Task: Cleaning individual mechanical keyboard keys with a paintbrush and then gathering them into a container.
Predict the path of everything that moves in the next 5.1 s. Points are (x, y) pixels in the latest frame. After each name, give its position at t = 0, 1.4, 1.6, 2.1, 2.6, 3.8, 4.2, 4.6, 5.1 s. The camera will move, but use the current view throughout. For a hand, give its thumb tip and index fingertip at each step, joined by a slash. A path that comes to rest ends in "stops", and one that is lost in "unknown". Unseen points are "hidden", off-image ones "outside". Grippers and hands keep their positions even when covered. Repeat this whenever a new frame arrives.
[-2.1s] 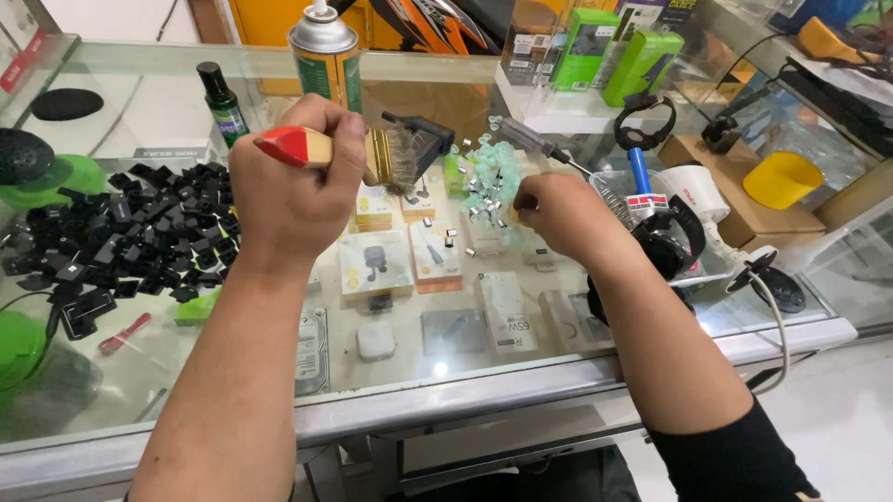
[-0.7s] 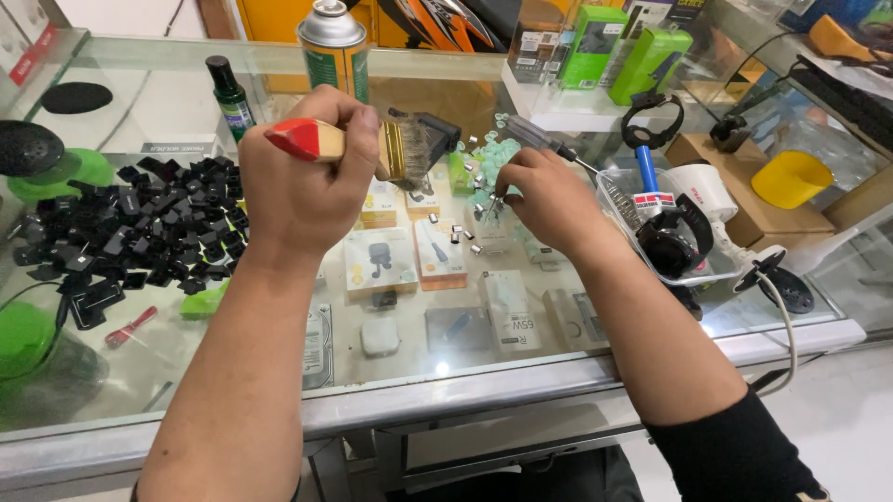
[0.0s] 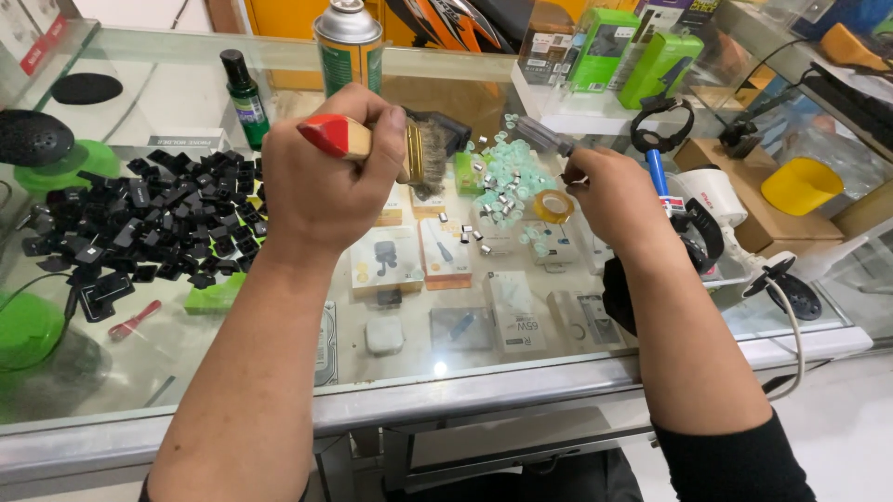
paintbrush with red-tipped wooden handle: (380, 146) (383, 148) (385, 150) (379, 148) (377, 147) (380, 146) (380, 144) (379, 145) (359, 180)
left hand: (391, 112)/(392, 141) (394, 111)/(392, 149) (398, 112)/(394, 148) (391, 111)/(387, 148) (390, 110)/(387, 147) (393, 109)/(387, 141) (391, 109)/(389, 143) (392, 112)/(387, 145) (384, 204)/(384, 191)
right hand: (583, 188)/(571, 181) (551, 183)/(530, 167) (520, 170)/(518, 173) (517, 183)/(515, 171) (517, 185)/(511, 180) (506, 206)/(500, 196) (519, 196)/(512, 195) (523, 192)/(500, 196) (519, 184)/(507, 182)

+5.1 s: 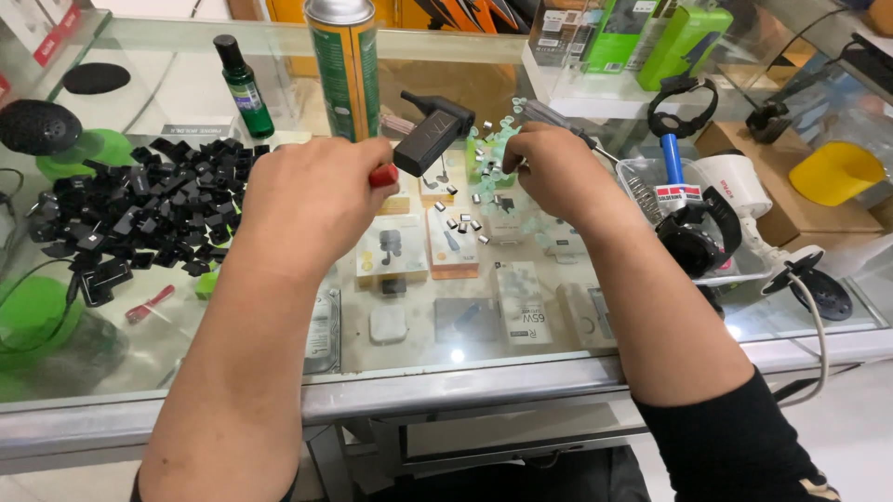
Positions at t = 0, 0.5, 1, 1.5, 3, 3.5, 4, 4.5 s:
paintbrush with red-tipped wooden handle: (349, 167) (369, 198) (375, 213) (364, 207) stops
left hand: (376, 192)/(377, 178) (366, 235)/(374, 205) (382, 213)/(379, 157) (434, 203)/(444, 193) (439, 187)/(443, 186) (391, 191)/(405, 192) (421, 199)/(441, 207) (398, 159)/(408, 167)
right hand: (524, 171)/(512, 169) (530, 169)/(521, 167) (523, 176)/(515, 168) (522, 182)/(517, 172) (505, 186)/(496, 177) (506, 184)/(498, 182) (470, 197)/(452, 204) (435, 265)/(420, 257)

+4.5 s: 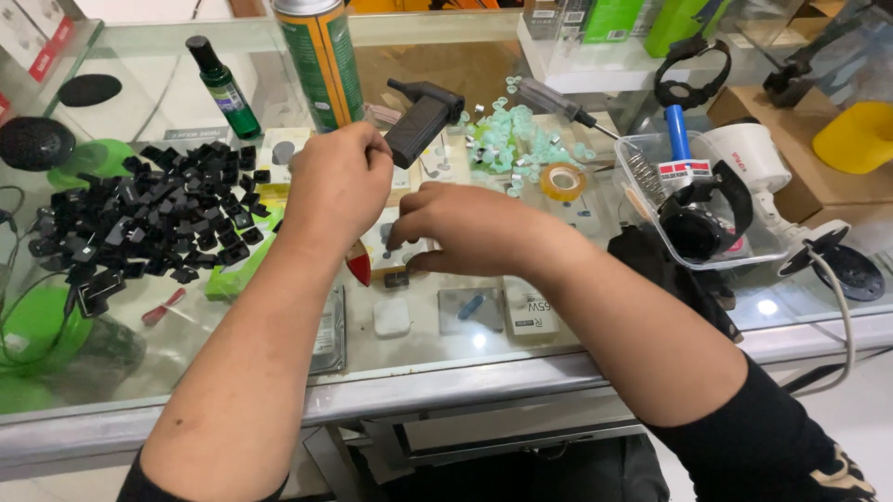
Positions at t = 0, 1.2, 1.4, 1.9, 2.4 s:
left hand: (375, 153)/(388, 160) (425, 189)/(437, 184) (425, 164)/(442, 165) (453, 150)/(452, 163) (429, 195)/(431, 197)
right hand: (417, 261)/(403, 253) (496, 157)/(492, 154) (486, 156)/(489, 154) (486, 155)/(485, 155) (476, 207)/(467, 202)

